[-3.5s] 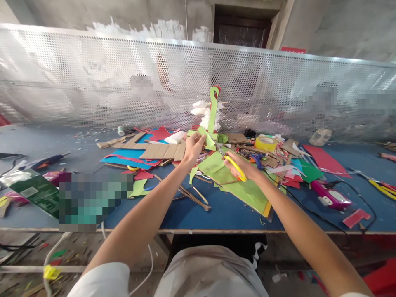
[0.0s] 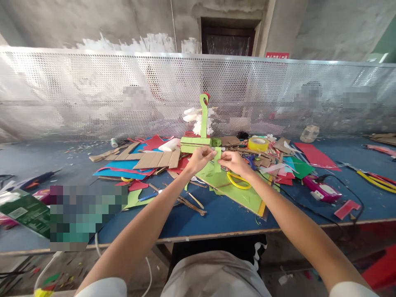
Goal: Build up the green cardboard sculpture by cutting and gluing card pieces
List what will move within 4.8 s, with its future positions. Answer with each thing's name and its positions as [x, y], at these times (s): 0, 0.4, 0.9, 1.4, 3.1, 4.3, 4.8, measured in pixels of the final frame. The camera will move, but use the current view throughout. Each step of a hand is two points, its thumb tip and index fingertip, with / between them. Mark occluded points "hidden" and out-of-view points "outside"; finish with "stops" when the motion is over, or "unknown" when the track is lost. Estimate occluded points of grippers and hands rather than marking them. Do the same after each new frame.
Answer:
green cardboard sculpture: [204, 134] [204, 134] [204, 134] [202, 134] [217, 147] stops
small green card piece: [217, 158] [218, 158] [207, 155] [190, 143] [206, 151] [207, 153] [209, 153]
left hand: [219, 152]/[213, 156] [220, 161]/[216, 152] [211, 153]/[206, 155] [196, 146]/[193, 147] [207, 153]/[199, 140] [208, 157]/[205, 146] [202, 154]/[204, 147]

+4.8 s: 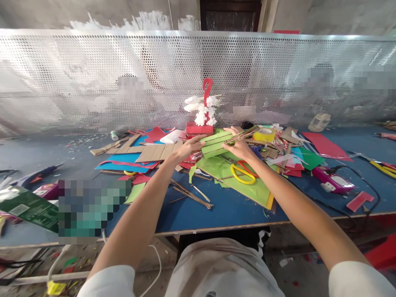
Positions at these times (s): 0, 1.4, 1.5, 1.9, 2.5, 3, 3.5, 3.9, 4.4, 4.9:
green cardboard sculpture: [223, 141] [223, 141] [223, 141] [222, 141] [223, 142] [222, 138] [221, 138] [215, 139] stops
small green card piece: [213, 144] [214, 144] [214, 144] [213, 144] [214, 146] [211, 144] [210, 143] [205, 143] stops
left hand: [205, 145]/[208, 138] [209, 147]/[209, 139] [212, 148]/[210, 138] [215, 149]/[210, 137] [216, 148]/[210, 138] [214, 145]/[208, 137] [212, 145]/[206, 138] [206, 146]/[202, 137] [203, 147]/[201, 138] [203, 148]/[201, 137]
right hand: [224, 145]/[220, 131] [225, 145]/[220, 132] [224, 145]/[220, 132] [222, 147]/[219, 136] [244, 135]/[240, 125] [248, 144]/[244, 144] [230, 147]/[228, 134] [227, 149]/[223, 135] [225, 150]/[222, 136] [229, 154]/[226, 154]

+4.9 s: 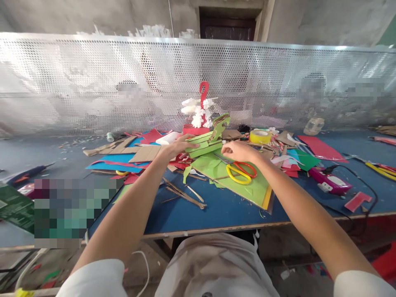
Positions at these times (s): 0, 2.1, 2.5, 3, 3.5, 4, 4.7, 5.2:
green cardboard sculpture: [209, 140] [209, 139] [209, 139] [207, 128] [177, 105] [181, 107] [213, 140] [215, 140]
small green card piece: [199, 145] [199, 144] [199, 143] [196, 134] [177, 122] [179, 123] [201, 146] [204, 145]
pink pen: hidden hidden hidden hidden [191, 141] [184, 144] [216, 154] [218, 156]
left hand: [198, 148]/[197, 138] [200, 146]/[197, 138] [200, 146]/[196, 138] [197, 135]/[196, 131] [176, 122]/[180, 123] [177, 125]/[179, 123] [203, 150]/[204, 139] [206, 150]/[205, 139]
right hand: [224, 154]/[222, 155] [265, 136]/[263, 136] [248, 139]/[245, 139] [217, 137]/[217, 132] [197, 148]/[190, 150] [183, 156]/[183, 155] [216, 157]/[208, 156] [220, 159]/[209, 157]

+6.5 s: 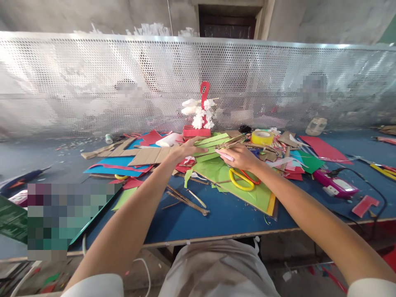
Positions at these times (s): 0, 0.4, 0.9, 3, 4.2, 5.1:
green cardboard sculpture: [216, 144] [216, 144] [216, 144] [209, 127] stops
small green card piece: [207, 148] [207, 148] [208, 148] hidden [219, 160] [217, 163]
pink pen: [226, 155] [226, 155] [226, 155] [217, 134] [231, 143] [225, 153]
right hand: [222, 156]/[216, 153] [222, 156]/[216, 153] [224, 155]/[217, 152] [208, 140]/[207, 135] [225, 145]/[222, 148] [219, 154]/[213, 154]

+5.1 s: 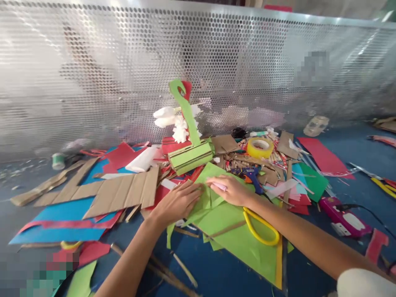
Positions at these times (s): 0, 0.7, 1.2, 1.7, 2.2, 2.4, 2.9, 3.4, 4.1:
pink pen: [218, 186] [221, 178] [219, 180] stops
right hand: [211, 187]/[203, 185] [213, 180]/[209, 180] [213, 183]/[212, 182] [214, 185]/[214, 184] stops

